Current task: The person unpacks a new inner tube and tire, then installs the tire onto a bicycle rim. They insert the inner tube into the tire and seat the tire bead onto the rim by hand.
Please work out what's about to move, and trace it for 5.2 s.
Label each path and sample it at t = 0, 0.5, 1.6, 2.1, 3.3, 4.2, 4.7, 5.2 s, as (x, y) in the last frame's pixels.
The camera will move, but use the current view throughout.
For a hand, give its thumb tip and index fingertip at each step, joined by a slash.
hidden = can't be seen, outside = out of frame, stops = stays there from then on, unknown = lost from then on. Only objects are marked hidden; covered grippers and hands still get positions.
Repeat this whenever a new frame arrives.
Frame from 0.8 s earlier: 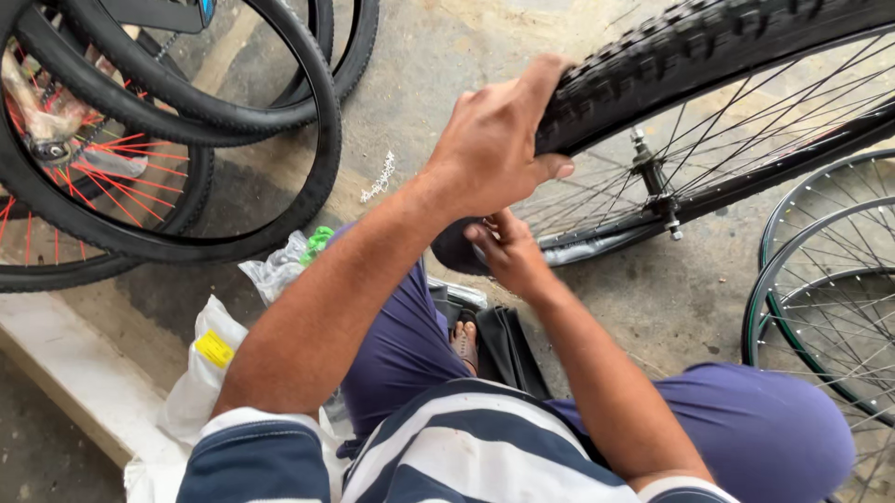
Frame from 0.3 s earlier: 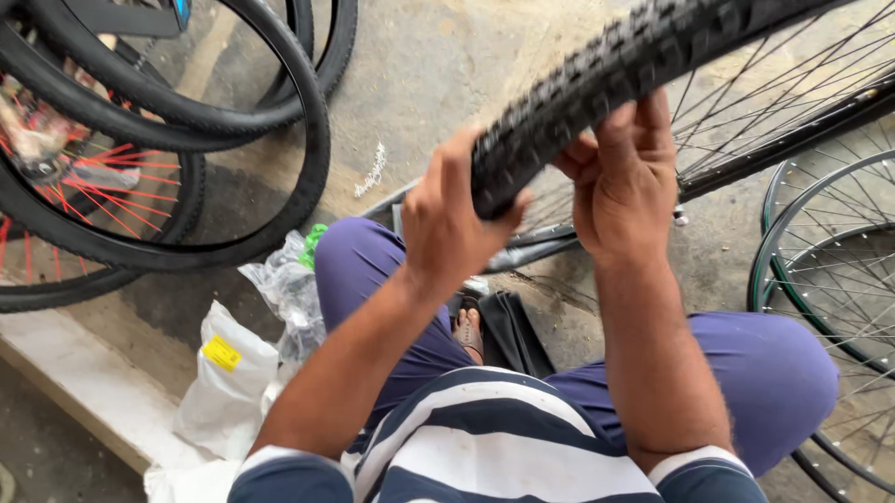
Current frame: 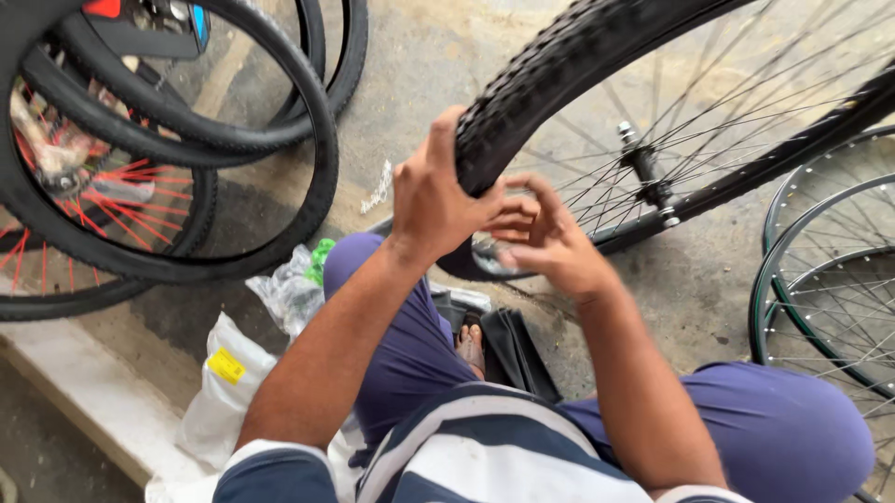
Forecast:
spoked bicycle wheel with black knobby tire: (643, 156) (643, 156) (672, 160) (658, 178) (673, 167) (695, 159) (673, 160) (682, 166)
left hand: (496, 178)/(460, 108) (502, 173)/(475, 100) (568, 194)/(536, 67) (514, 177)/(493, 112) (539, 172)/(525, 92) (579, 160)/(563, 75) (694, 81)/(646, 46) (560, 178)/(533, 118)
right hand: (505, 248)/(501, 191) (508, 276)/(464, 230) (507, 194)/(507, 187) (518, 232)/(532, 193) (501, 289)/(480, 242) (501, 194)/(498, 177) (559, 158)/(540, 166) (533, 280)/(520, 228)

